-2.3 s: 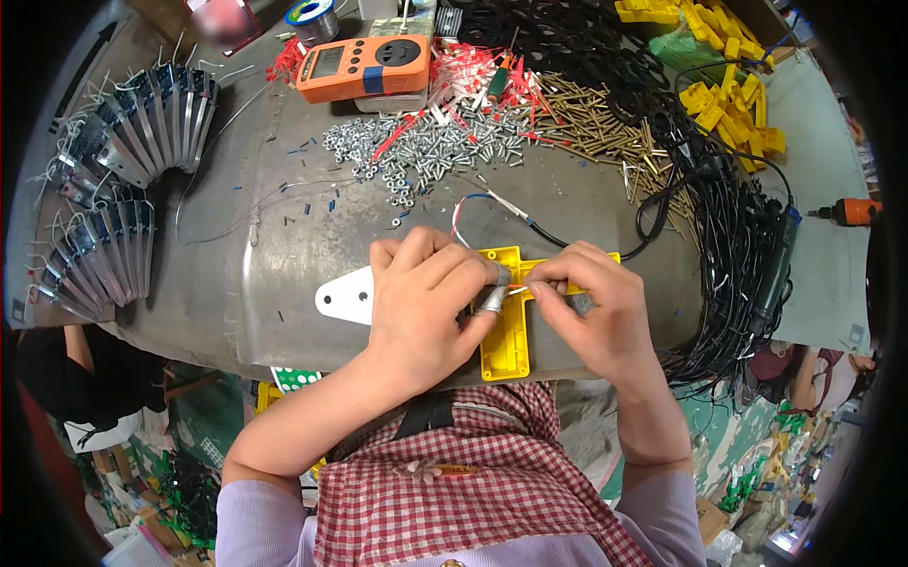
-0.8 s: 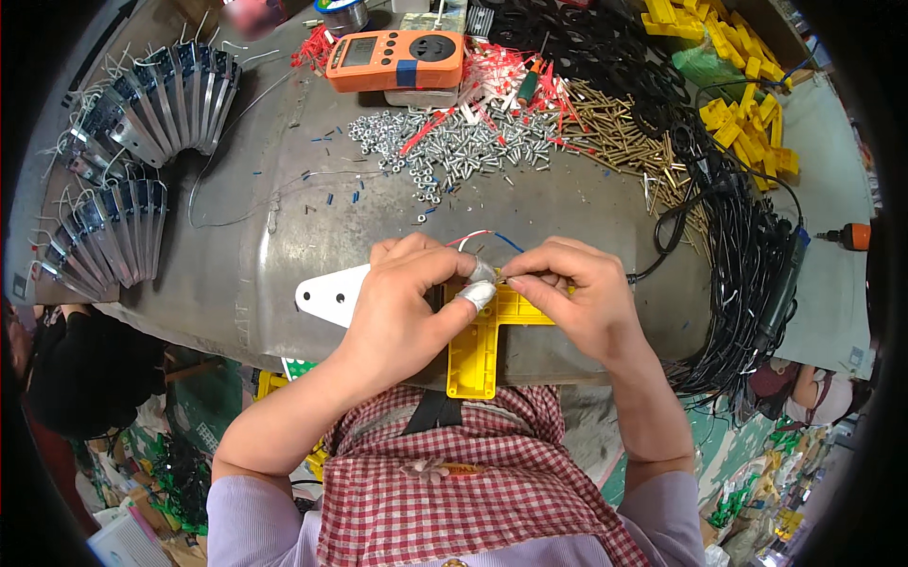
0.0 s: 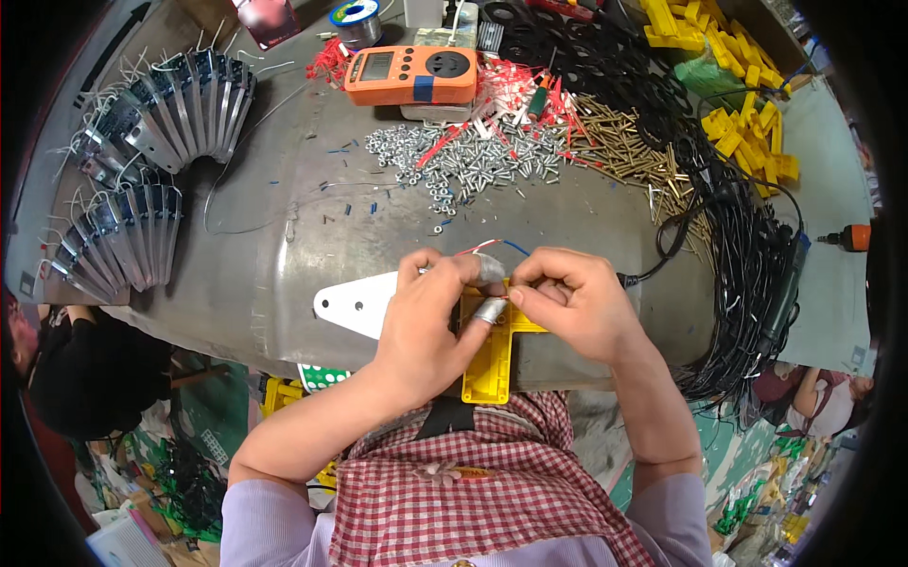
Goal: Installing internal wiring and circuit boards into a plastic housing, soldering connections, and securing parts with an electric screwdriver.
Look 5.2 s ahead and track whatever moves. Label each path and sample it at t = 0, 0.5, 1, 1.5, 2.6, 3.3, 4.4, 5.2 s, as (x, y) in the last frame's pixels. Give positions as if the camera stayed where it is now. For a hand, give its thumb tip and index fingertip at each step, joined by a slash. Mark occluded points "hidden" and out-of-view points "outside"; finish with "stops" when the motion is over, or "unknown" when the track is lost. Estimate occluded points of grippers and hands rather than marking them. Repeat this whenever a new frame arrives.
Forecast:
yellow housing half with metal heating plate: (488, 337) (488, 329) (488, 329) (485, 327) (484, 313) stops
black power cord: (655, 266) (654, 257) (655, 257) (647, 257) (624, 285) stops
black and yellow soldering iron: hidden outside outside outside (663, 90) (624, 131) (598, 142) (591, 135)
strand of solder wire: (210, 230) (210, 230) (210, 230) (210, 230) (257, 245) (265, 251) (268, 259) (267, 263)
left hand: (489, 312)/(488, 271) (483, 291)/(462, 233) (493, 296)/(469, 226) (482, 293)/(470, 229) (449, 246)/(443, 189) (449, 244)/(456, 190) (458, 287)/(446, 218) (465, 291)/(455, 226)
right hand: (515, 297)/(516, 290) (517, 286)/(515, 263) (517, 286)/(521, 276) (513, 278)/(513, 267) (707, 64)/(687, 63) (652, 84)/(633, 96) (616, 87)/(599, 98) (615, 76)/(599, 90)

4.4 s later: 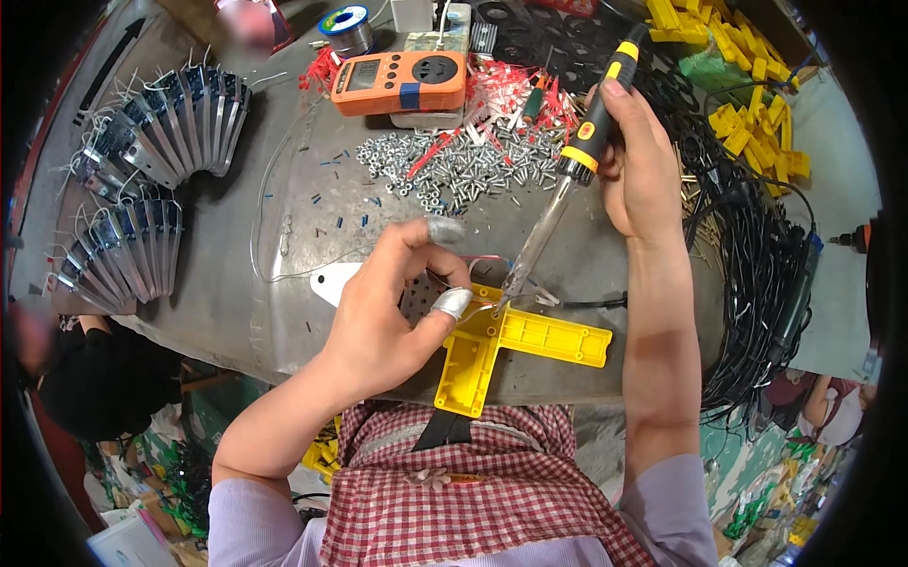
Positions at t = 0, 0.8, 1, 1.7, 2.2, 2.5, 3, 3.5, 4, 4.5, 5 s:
yellow housing half with metal heating plate: (475, 330) (475, 330) (475, 330) (477, 324) (485, 351) (488, 363) (477, 323) (475, 327) (549, 347) stops
black power cord: (613, 302) (613, 302) (613, 302) (613, 302) (613, 302) (613, 302) (613, 302) (613, 302) (682, 253) (658, 268) (649, 271)
black and yellow soldering iron: (585, 150) (573, 142) (627, 135) (597, 164) (657, 263) (726, 202) (654, 31) outside outside stops
strand of solder wire: (258, 276) (255, 281) (234, 271) (247, 280) (231, 277) stops
left hand: (449, 303)/(432, 233) (455, 306)/(441, 241) (405, 276)/(406, 260) (472, 338)/(453, 300) (481, 327)/(479, 301) (493, 329)/(492, 303) (392, 304)/(386, 296) (422, 357)/(428, 248) (525, 305)/(540, 276) (451, 286)/(454, 259) (467, 312)/(461, 287)
right hand: (611, 85)/(594, 99) (609, 74)/(593, 90) (663, 85)/(638, 89) (676, 87)/(643, 74) (808, 252)/(752, 139) (807, 168)/(781, 125) (680, 54)/(681, 50) (540, 31)/(543, 27) (579, 301)/(571, 289) (521, 273)/(520, 261) (521, 304)/(520, 286)

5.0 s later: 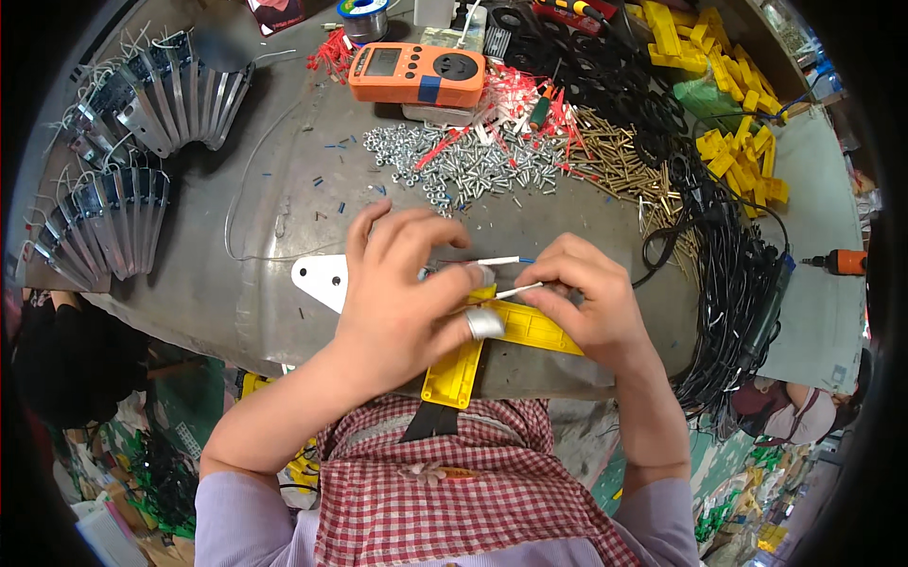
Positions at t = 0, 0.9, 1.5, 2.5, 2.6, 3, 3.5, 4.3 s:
yellow housing half with metal heating plate: (457, 354) (457, 354) (467, 316) (469, 309) (469, 308) (471, 303) (388, 276) (478, 323)
green and orange hand screwdriver: (539, 109) (539, 109) (539, 109) (667, 340) (639, 325) (569, 326) (582, 318) (599, 306)
left hand: (472, 304)/(470, 279) (362, 247)/(371, 205) (448, 326)/(453, 315) (456, 376)/(478, 343) unknown
right hand: (523, 299)/(523, 282) (517, 293)/(514, 283) (512, 195)/(514, 183) (724, 307)/(643, 371) (681, 293)/(604, 359) (593, 287)/(557, 354) (506, 299)/(507, 307) (607, 259)/(577, 330)

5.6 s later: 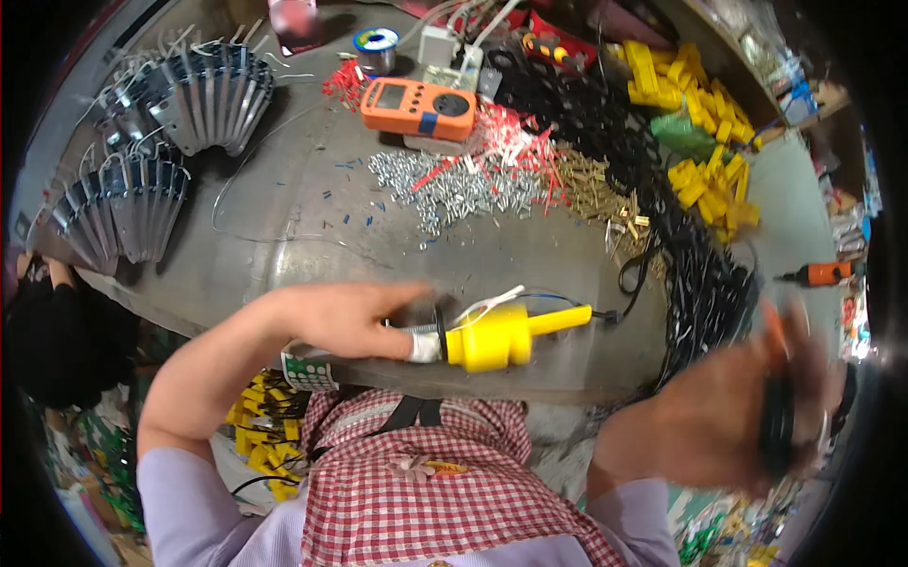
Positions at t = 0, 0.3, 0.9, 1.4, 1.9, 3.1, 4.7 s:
yellow housing half with metal heating plate: (475, 340) (464, 329) (483, 308) (448, 297) (447, 291) (420, 300) (450, 303)
black power cord: (624, 309) (606, 309) (580, 310) (552, 318) (545, 324) (585, 289) (585, 289)
green and orange hand screwdriver: (776, 404) (684, 269) (552, 157) stops
left hand: (424, 352)/(434, 295) (419, 311)/(436, 346) (472, 330)/(493, 267) (440, 343)/(474, 325) (439, 331)/(471, 311) (398, 385)/(410, 341) (416, 383)/(435, 338)
right hand: (600, 406)/(594, 349) (490, 401)/(476, 377) (592, 325)/(595, 299) (551, 329)/(551, 312) (554, 336)/(554, 317) (592, 200)/(590, 182) (541, 343)/(538, 295)

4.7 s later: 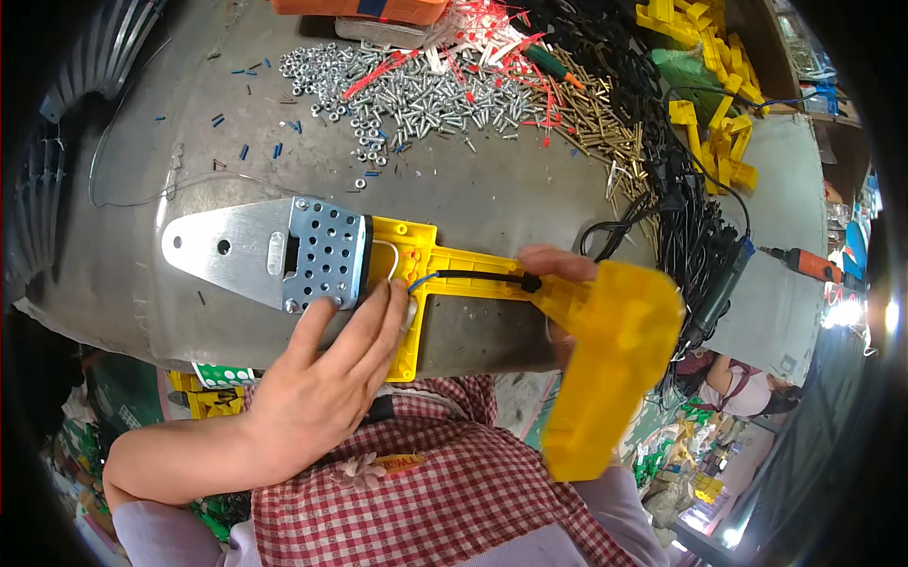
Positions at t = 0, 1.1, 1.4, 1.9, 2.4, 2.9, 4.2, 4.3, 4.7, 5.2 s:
yellow housing half with metal heating plate: (402, 269) (304, 257) (328, 286) (328, 286) (315, 289) (343, 267) (347, 315) (345, 317) (333, 258) (344, 261)
yellow housing cover: (617, 340) (426, 321) (406, 287) (406, 287) (400, 293) (405, 294) (417, 305) (416, 306) (420, 351) (462, 281)
left hand: (363, 375)/(382, 314) (449, 274)/(457, 223) (455, 162)/(480, 152) (366, 414)/(370, 385) (370, 424)/(379, 411) (395, 291)/(343, 153) (476, 226)/(503, 193) (510, 241)/(534, 211) (478, 292)/(533, 257) (483, 295)/(528, 248)
right hand: (530, 325)/(529, 260) (516, 151)/(521, 141) (513, 131)/(518, 124) (461, 393)/(454, 367) (437, 254)/(437, 237) (421, 284)/(393, 237) (522, 304)/(535, 293) (517, 305)/(525, 284) (507, 324)/(514, 294) (577, 153)/(573, 146)

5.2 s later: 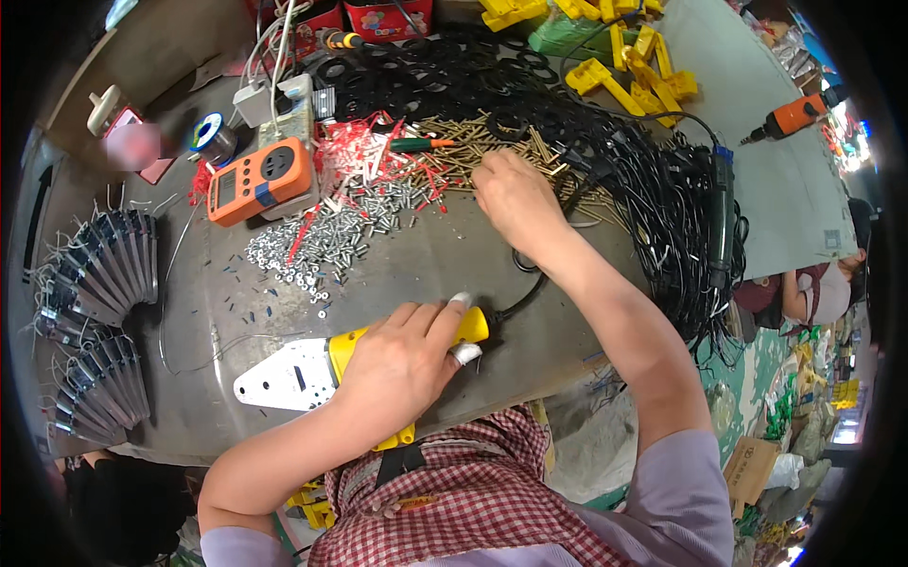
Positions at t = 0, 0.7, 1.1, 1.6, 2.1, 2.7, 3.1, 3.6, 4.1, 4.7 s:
yellow housing half with metal heating plate: (312, 369) (324, 402) (324, 402) (278, 376) (321, 404) (274, 386) (273, 385) (308, 371) (315, 374) (317, 371)
yellow housing cover: (397, 354) (371, 376) (371, 376) (377, 381) (371, 374) (377, 376) (381, 383) (354, 358) stops
dark electric screwdriver: (721, 213) (721, 213) (721, 213) (721, 213) (721, 213) (721, 213) (732, 194) (591, 265) (524, 293) (563, 336)
bunch of brass screws: hidden (478, 203) (377, 287) (371, 294) (367, 299) hidden hidden hidden hidden hidden
left hand: (443, 355)/(456, 304) (429, 256)/(450, 222) (370, 295)/(391, 250) (371, 322)/(393, 292) (361, 311)/(378, 283) (360, 337)/(381, 319) (396, 342)/(372, 322) (443, 361)/(442, 316) (450, 365)/(444, 327) (455, 362)/(447, 324)
right hand: (488, 193)/(484, 189) (478, 222)/(467, 216) (478, 397)/(479, 388) (428, 384)/(417, 366) (417, 383)/(412, 363) (518, 298)/(514, 279) (713, 231)/(740, 211) (538, 296)/(560, 178) (479, 329)/(531, 165) (533, 374)/(566, 193)

